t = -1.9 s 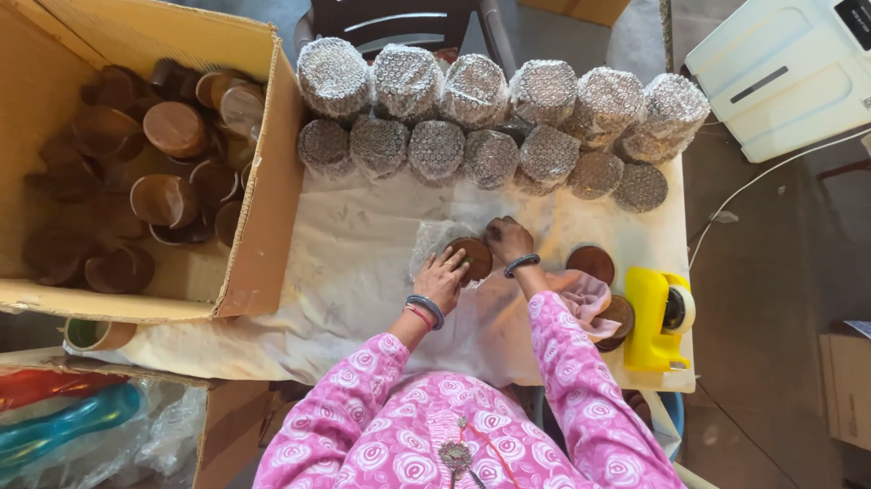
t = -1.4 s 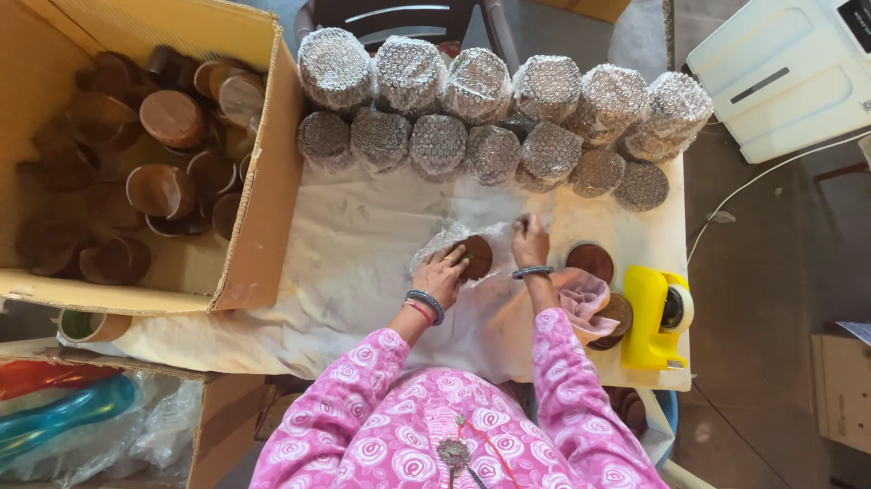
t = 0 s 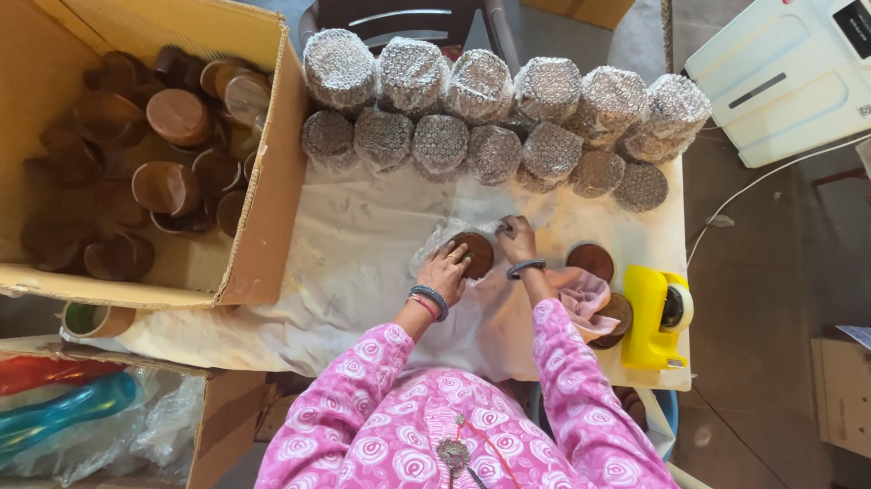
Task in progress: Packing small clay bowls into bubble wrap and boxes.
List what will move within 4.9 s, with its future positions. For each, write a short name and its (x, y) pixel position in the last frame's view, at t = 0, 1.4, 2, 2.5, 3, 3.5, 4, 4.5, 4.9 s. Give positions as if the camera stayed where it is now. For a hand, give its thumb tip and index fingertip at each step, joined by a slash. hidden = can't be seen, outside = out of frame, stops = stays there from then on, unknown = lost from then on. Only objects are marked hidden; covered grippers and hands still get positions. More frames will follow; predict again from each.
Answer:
clear bubble wrap sheet: (461, 244) (455, 249) (454, 248) (456, 251) (470, 248) (461, 252) (466, 252) (474, 249) (479, 252)
left hand: (464, 280)/(469, 258) (463, 266)/(476, 255) (464, 270)/(471, 258) (455, 223)/(415, 219) (462, 258)/(466, 255) (421, 265)/(418, 244) (456, 270)/(451, 270) (465, 260)/(466, 257) (476, 254)/(482, 238)
right hand: (499, 227)/(502, 220) (489, 261)/(493, 251) (479, 263)/(474, 242) (478, 265)/(474, 244) stops

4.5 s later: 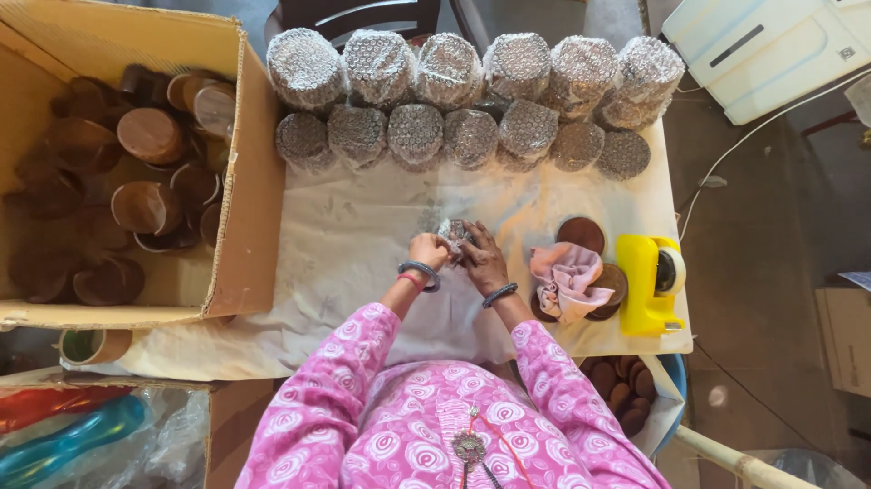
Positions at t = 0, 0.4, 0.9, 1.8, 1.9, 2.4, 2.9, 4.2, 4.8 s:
small brown clay bowl: (457, 246) (460, 247) (460, 246) (461, 246) (461, 246) (459, 242) (457, 238) (456, 242) (439, 238)
left hand: (446, 250)/(447, 247) (455, 243)/(459, 225) (451, 249)/(463, 235) (452, 263)/(465, 234) (454, 267)/(463, 236) (456, 254)/(464, 238) (453, 252)/(464, 235) (440, 244)/(447, 210) (416, 238)/(407, 198)
right hand: (462, 258)/(452, 237) (463, 257)/(455, 237) (465, 250)/(470, 240) (462, 258)/(465, 253) (462, 255)/(467, 251) (486, 278)/(494, 251) (468, 250)/(477, 211) (451, 254)/(469, 227) (443, 254)/(443, 226)

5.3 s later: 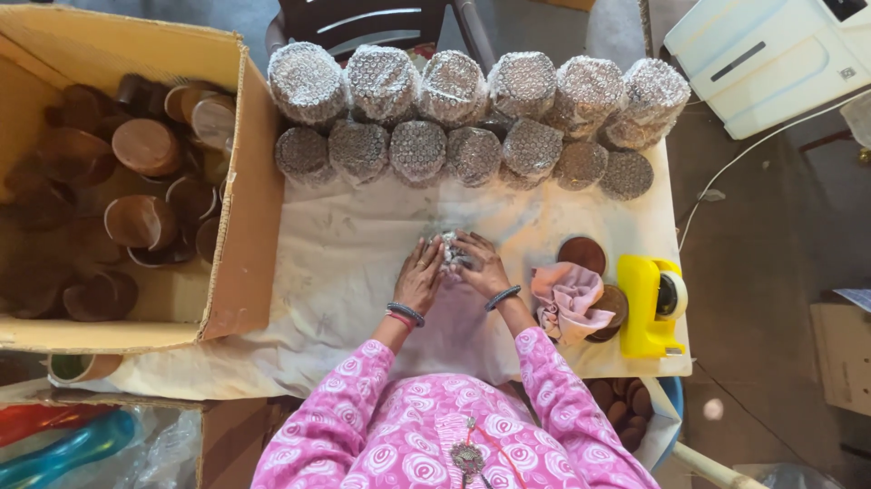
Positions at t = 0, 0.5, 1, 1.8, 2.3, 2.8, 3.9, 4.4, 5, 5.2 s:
right hand: (455, 269)/(452, 240) (459, 263)/(454, 234) (458, 263)/(466, 222) (461, 263)/(453, 250) (452, 272)/(451, 250) (453, 264)/(453, 252) (482, 259)/(484, 250) (458, 257)/(462, 250) (455, 256)/(459, 239) (453, 253)/(460, 239)

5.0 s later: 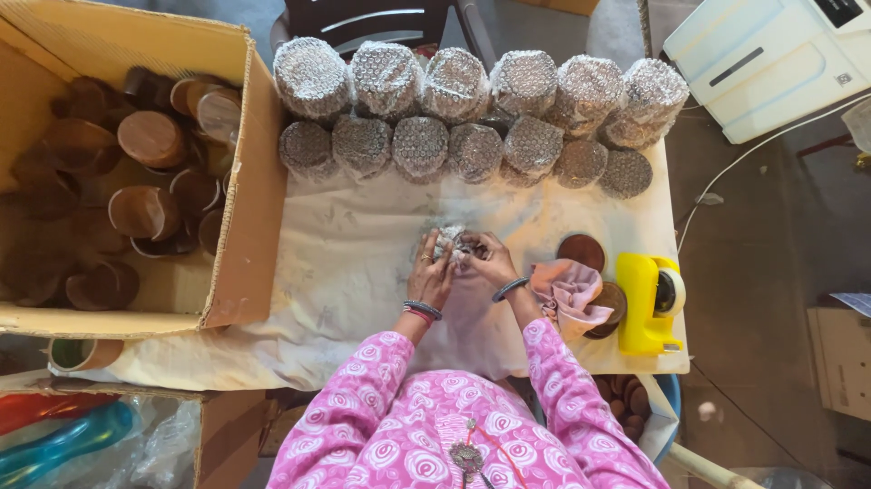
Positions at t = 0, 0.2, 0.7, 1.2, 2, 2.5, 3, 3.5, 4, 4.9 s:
strip of clear tape: hidden hidden hidden hidden hidden hidden hidden (669, 343) (654, 352) hidden
right hand: (460, 255)/(464, 239) (458, 252)/(466, 239) (459, 255)/(461, 224) (461, 255)/(454, 235) (492, 265)/(492, 245) (660, 349)/(663, 350) (659, 320)/(654, 322) (674, 339)/(671, 345) (652, 363)/(660, 365) (466, 238)/(468, 246)

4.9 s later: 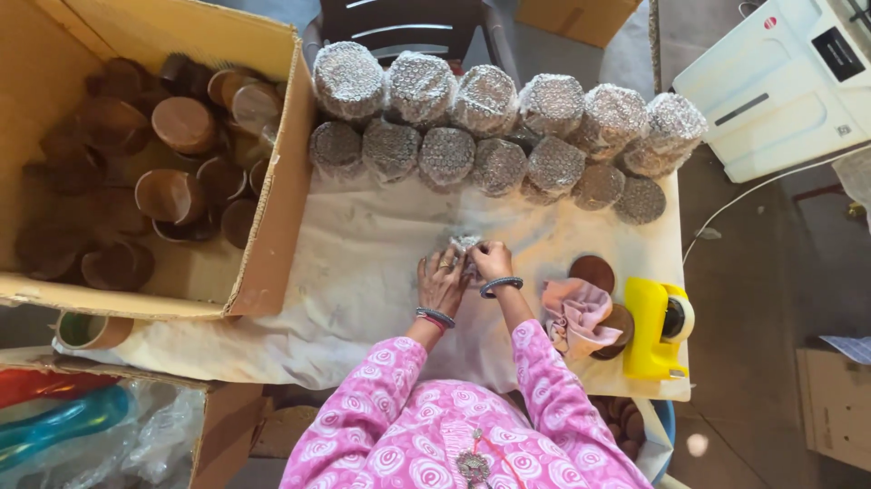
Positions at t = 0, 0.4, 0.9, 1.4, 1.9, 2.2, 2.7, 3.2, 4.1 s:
left hand: (469, 275)/(463, 251) (471, 274)/(463, 247) (471, 275)/(461, 247) (469, 276)/(461, 247) (468, 272)/(461, 249) (467, 273)/(460, 248) (469, 272)/(458, 241) (454, 263)/(450, 241) (457, 279)/(454, 252)
right hand: (470, 244)/(471, 253) (469, 244)/(472, 254) (472, 248)/(478, 250) (474, 256)/(480, 249) (476, 263)/(491, 259) (489, 269)/(503, 266) (483, 260)/(496, 239) (477, 268)/(487, 259) (461, 289)/(464, 246)

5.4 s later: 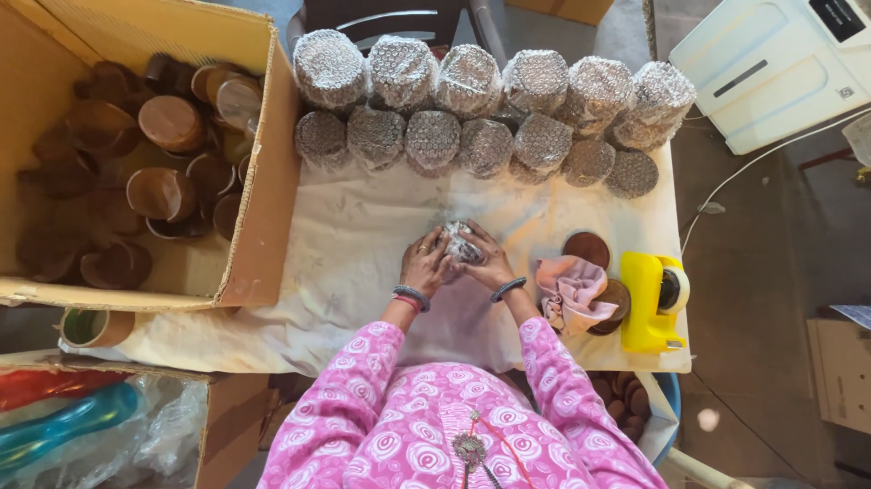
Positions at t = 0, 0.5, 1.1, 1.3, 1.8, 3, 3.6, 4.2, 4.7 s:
left hand: (451, 260)/(446, 234) (452, 270)/(442, 234) (449, 261)/(448, 229) (448, 262)/(452, 230) (449, 258)/(457, 233) (444, 261)/(453, 234) (446, 261)/(454, 234) (453, 264)/(461, 238) (458, 263)/(465, 242)
right hand: (454, 268)/(458, 232) (461, 262)/(457, 231) (460, 256)/(478, 228) (460, 258)/(476, 221) (461, 258)/(462, 231) (663, 323)/(660, 323) (671, 350)/(667, 354) (672, 350)/(668, 360) (556, 297)/(560, 305)

